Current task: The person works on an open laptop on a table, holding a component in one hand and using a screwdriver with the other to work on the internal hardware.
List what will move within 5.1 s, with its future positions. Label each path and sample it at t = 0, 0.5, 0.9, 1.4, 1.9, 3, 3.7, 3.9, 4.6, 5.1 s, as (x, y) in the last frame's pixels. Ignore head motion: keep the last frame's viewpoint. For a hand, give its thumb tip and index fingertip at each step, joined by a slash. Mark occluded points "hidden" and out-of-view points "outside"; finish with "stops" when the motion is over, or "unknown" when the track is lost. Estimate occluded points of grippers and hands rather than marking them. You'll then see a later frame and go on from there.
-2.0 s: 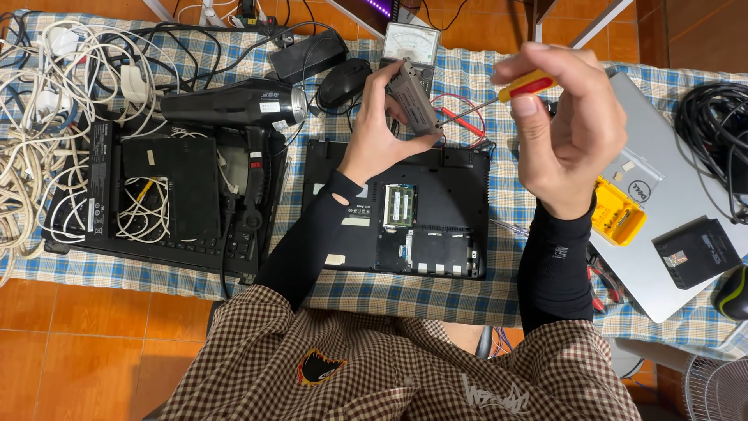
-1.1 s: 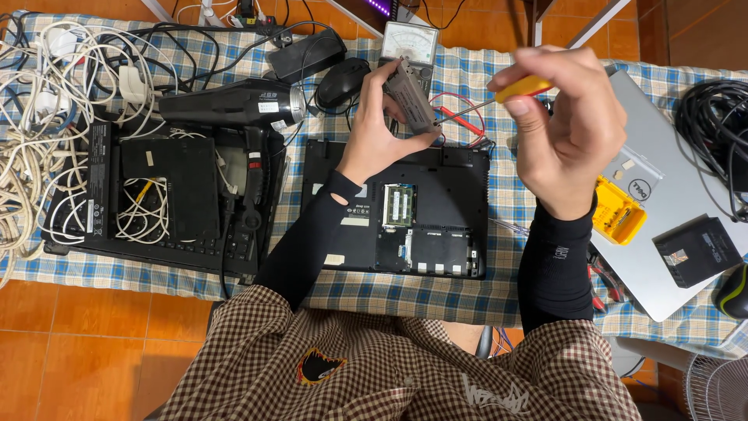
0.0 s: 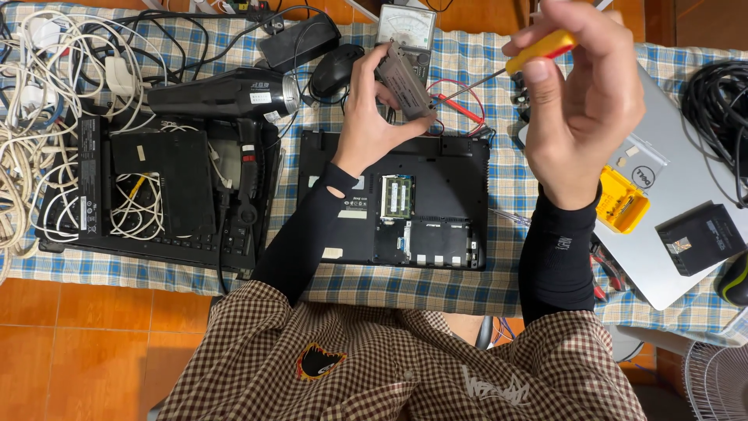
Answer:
yellow and red screwdriver: (513, 66) (512, 57) (512, 61) (512, 64) (510, 62) (515, 64) (521, 51) (510, 57) (520, 44) (522, 54)
left hand: (430, 119)/(388, 46) (429, 120)/(387, 46) (429, 121)/(388, 45) (428, 121)/(386, 44) (430, 123)/(388, 46) (429, 116)/(387, 44) (426, 100)/(406, 50) (425, 101)/(408, 52) (428, 104)/(415, 47) (434, 111)/(423, 56)
right hand: (523, 61)/(550, 17) (521, 54)/(558, 3) (519, 53)/(549, 14) (506, 56)/(539, 26) (514, 56)/(545, 2) (508, 61)/(537, 18) (527, 46)/outside (504, 61)/(538, 2) (521, 41)/(542, 9) (517, 67)/(534, 24)

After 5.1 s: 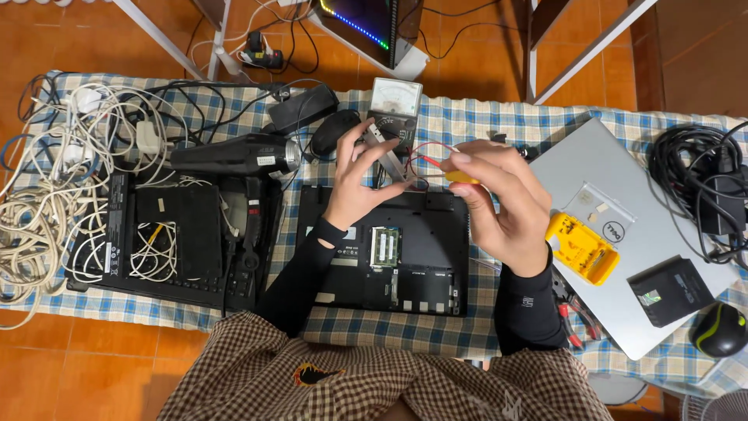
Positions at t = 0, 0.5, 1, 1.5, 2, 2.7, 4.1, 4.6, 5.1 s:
yellow and red screwdriver: (450, 175) (458, 169) (453, 171) (454, 167) (449, 167) (444, 165) (452, 159) stops
right hand: (449, 182)/(455, 158) (454, 176)/(463, 153) (458, 172)/(466, 147) (458, 169)/(468, 139) (456, 171)/(466, 138) (446, 170)/(458, 140) (462, 162)/(467, 126) (461, 160)/(470, 125) (455, 158)/(464, 127)

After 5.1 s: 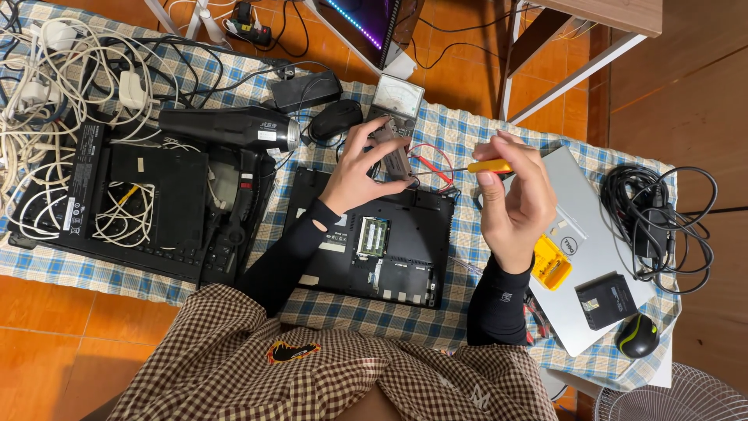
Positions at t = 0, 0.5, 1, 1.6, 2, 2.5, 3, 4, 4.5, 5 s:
right hand: (475, 166)/(492, 141) (475, 167)/(490, 143) (474, 166)/(489, 147) (478, 169)/(492, 143) (473, 171)/(489, 150) (473, 170)/(490, 149) (475, 170)/(491, 153) (461, 176)/(485, 151) (467, 173)/(484, 145) (458, 177)/(479, 152)

